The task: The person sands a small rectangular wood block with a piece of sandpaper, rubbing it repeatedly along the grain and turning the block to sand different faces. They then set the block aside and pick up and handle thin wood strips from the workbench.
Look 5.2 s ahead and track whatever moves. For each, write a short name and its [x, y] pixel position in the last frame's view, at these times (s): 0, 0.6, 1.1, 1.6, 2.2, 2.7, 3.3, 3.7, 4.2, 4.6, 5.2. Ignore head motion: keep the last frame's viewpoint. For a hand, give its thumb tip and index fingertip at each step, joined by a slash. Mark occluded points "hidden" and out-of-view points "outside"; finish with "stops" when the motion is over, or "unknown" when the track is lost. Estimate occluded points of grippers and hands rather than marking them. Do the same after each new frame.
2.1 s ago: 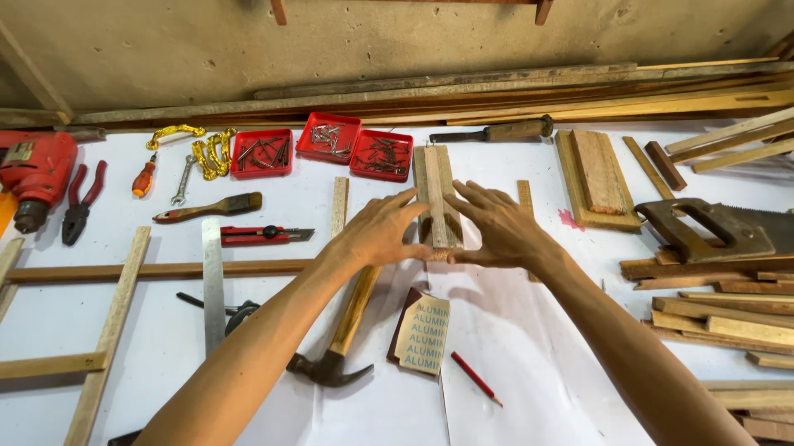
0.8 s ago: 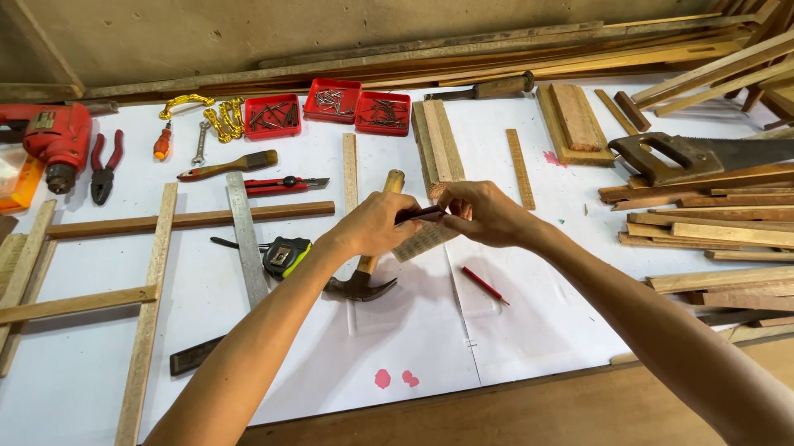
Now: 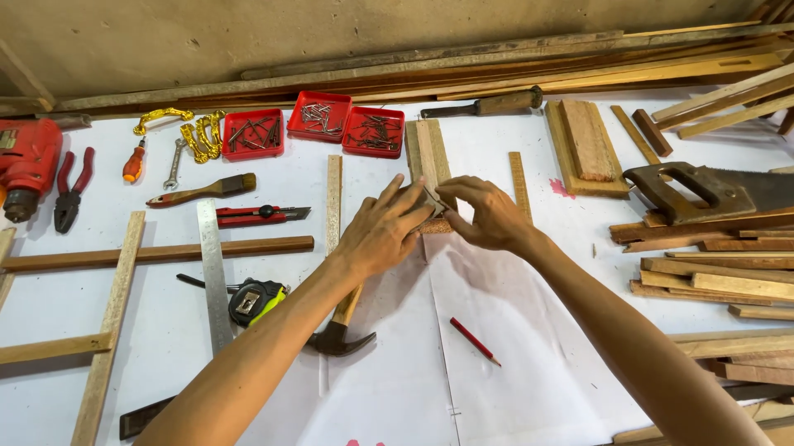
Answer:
folded sandpaper: [428, 204] [426, 199] [426, 208] [423, 172] [425, 194] [424, 152] [421, 200] [421, 147] [426, 193] [432, 210] [419, 178]
left hand: [414, 233]/[429, 208] [422, 227]/[432, 206] [425, 238]/[434, 217] [422, 194]/[430, 177] [423, 216]/[426, 203] [425, 172]/[430, 153] [422, 223]/[425, 207] [425, 173]/[428, 158] [423, 215]/[431, 199] [428, 232]/[430, 223] [421, 199]/[419, 198]
right hand: [446, 213]/[439, 190] [443, 223]/[432, 157] [448, 230]/[437, 175] [437, 229]/[435, 152] [435, 230]/[436, 189] [440, 228]/[442, 149] [437, 228]/[435, 180] [444, 230]/[437, 153] [439, 227]/[436, 168] [444, 227]/[446, 217] [427, 232]/[436, 176]

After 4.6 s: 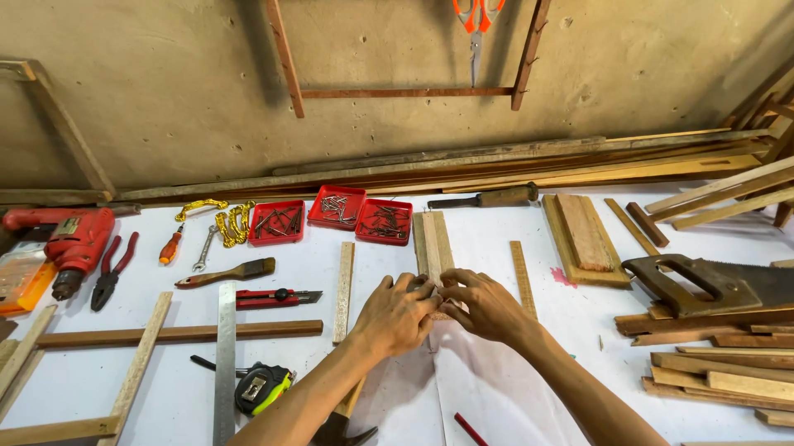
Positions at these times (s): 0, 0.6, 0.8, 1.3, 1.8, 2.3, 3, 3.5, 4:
folded sandpaper: [429, 292] [419, 264] [421, 243] [422, 267] [425, 276] [416, 222] [419, 268] [423, 278] [418, 218]
thin light wood strip: [432, 250] [426, 247] [428, 249] [426, 242] [426, 244] [430, 251] [423, 235] [422, 243] [430, 242]
left hand: [425, 313]/[428, 305] [420, 282]/[418, 280] [420, 259]/[422, 252] [419, 288]/[423, 278] [422, 294]/[428, 286] [418, 238]/[426, 227] [420, 292]/[427, 282] [419, 299]/[428, 284] [417, 235]/[426, 224]
right hand: [441, 309]/[443, 299] [425, 313]/[434, 258] [438, 319]/[439, 239] [430, 311]/[435, 269] [431, 320]/[442, 276] [434, 310]/[441, 226] [426, 300]/[435, 271] [424, 328]/[440, 285] [432, 295]/[441, 223]

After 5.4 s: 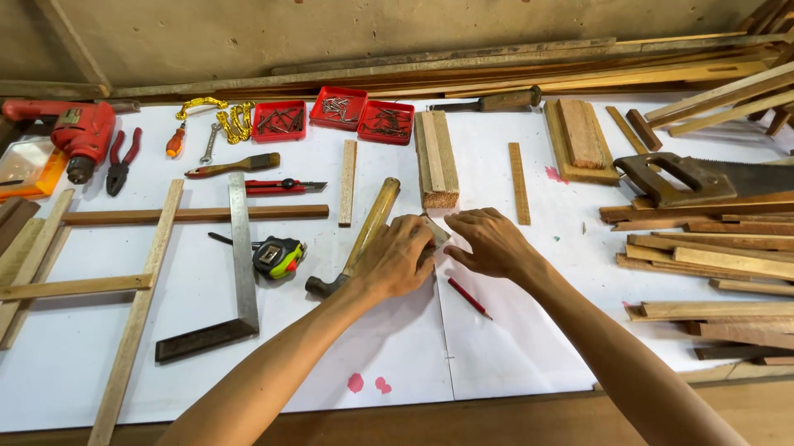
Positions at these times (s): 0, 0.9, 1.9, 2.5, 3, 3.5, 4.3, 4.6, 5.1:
folded sandpaper: [433, 233] [400, 264] [400, 264] [400, 264] [400, 264] [407, 268] [411, 192] [411, 190] [411, 169]
thin light wood strip: [433, 151] [433, 151] [419, 147] [421, 148] [425, 151] [425, 151] [425, 151] [425, 151] [422, 137]
left hand: [432, 261]/[425, 244] [428, 180]/[418, 169] [423, 152]/[420, 159] [426, 173]/[413, 155] [411, 185]/[401, 164] [401, 255]/[397, 225] [408, 221]/[418, 186] [412, 216]/[421, 186] [417, 188]/[424, 169]
right hand: [447, 251]/[449, 218] [443, 181]/[440, 147] [424, 206]/[421, 147] [422, 210]/[427, 156] [430, 221]/[426, 171] [418, 267]/[397, 229] [441, 213]/[439, 187] [431, 226]/[426, 197] [425, 217]/[431, 175]

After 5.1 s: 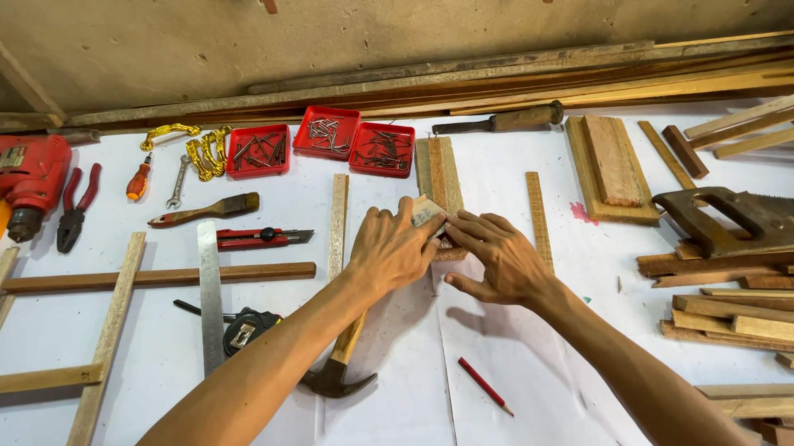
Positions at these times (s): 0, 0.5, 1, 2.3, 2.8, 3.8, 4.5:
folded sandpaper: [426, 214] [426, 164] [430, 204] [429, 143] [426, 195] [426, 212] [427, 148]
thin light wood strip: [438, 180] [441, 200] [440, 177] [448, 194] [438, 172] [437, 181] [445, 191]
left hand: [434, 241]/[440, 214] [436, 184]/[438, 163] [441, 230]/[448, 206] [440, 161]/[443, 143] [434, 220]/[439, 197] [437, 238]/[439, 213] [438, 166]/[439, 147]
right hand: [445, 278]/[450, 224] [452, 265]/[450, 170] [444, 253]/[450, 220] [441, 187]/[451, 159] [447, 238]/[447, 203] [441, 278]/[448, 221] [440, 201]/[450, 163]

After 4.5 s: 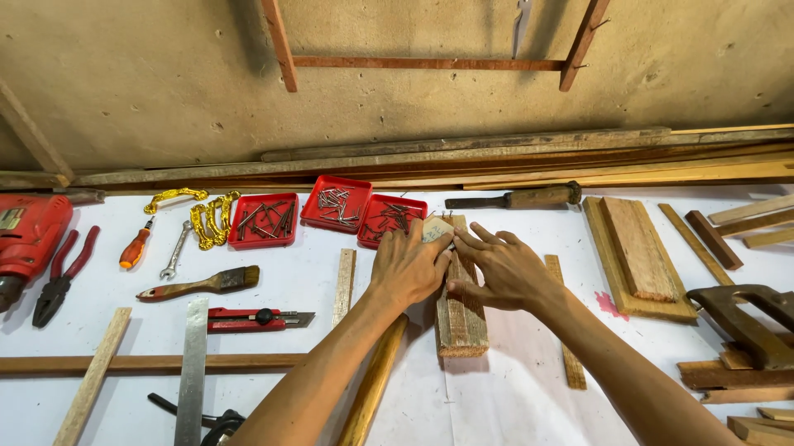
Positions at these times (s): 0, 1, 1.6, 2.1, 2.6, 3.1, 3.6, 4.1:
folded sandpaper: [435, 232] [434, 338] [437, 346] [434, 295] [434, 238] [428, 248] [430, 370] [533, 424]
thin light wood strip: [454, 285] [454, 307] [454, 307] [448, 275] [451, 286] [449, 292] [449, 280] [449, 280]
left hand: [447, 254]/[448, 233] [447, 376]/[449, 345] [449, 383]/[449, 353] [444, 325]/[444, 301] [444, 262]/[445, 240] [440, 271]/[435, 244] [433, 413]/[429, 371] outside/[518, 430]
right hand: [448, 291]/[459, 247] [457, 418]/[462, 340] [450, 429]/[464, 349] [442, 371]/[459, 300] [439, 295]/[457, 243] [436, 301]/[454, 245] outside/[451, 377] outside/[560, 431]

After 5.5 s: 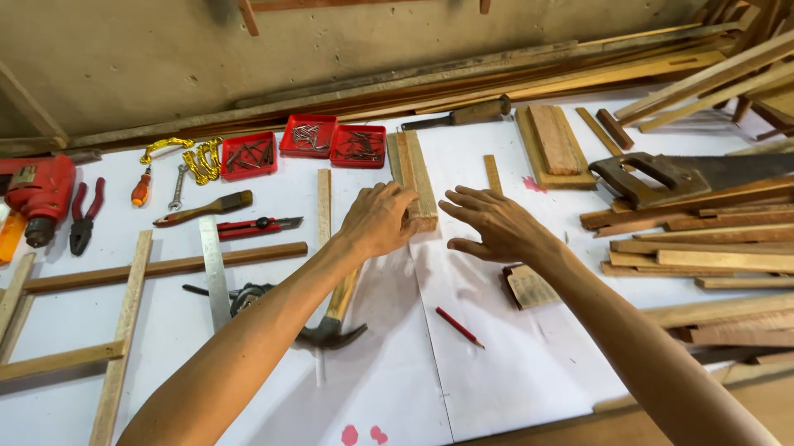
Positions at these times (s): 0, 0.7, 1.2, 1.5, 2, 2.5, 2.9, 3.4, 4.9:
thin light wood strip: [406, 167] [405, 167] [417, 137] [434, 133] [344, 213] [297, 244] [305, 215] [299, 213] [321, 217]
left hand: [417, 225]/[412, 198] [419, 180]/[396, 168] [406, 176]/[400, 165] [416, 176]/[411, 161] [345, 234]/[351, 233] [301, 255]/[304, 238] [306, 225]/[306, 212] [305, 220]/[304, 209] [481, 239]/[461, 229]
right hand: [449, 246]/[444, 204] [423, 224]/[414, 164] [425, 208]/[415, 161] [441, 219]/[427, 160] [360, 281]/[336, 220] [323, 306]/[300, 244] [317, 275]/[306, 218] [310, 274]/[313, 233] [516, 257]/[519, 203]

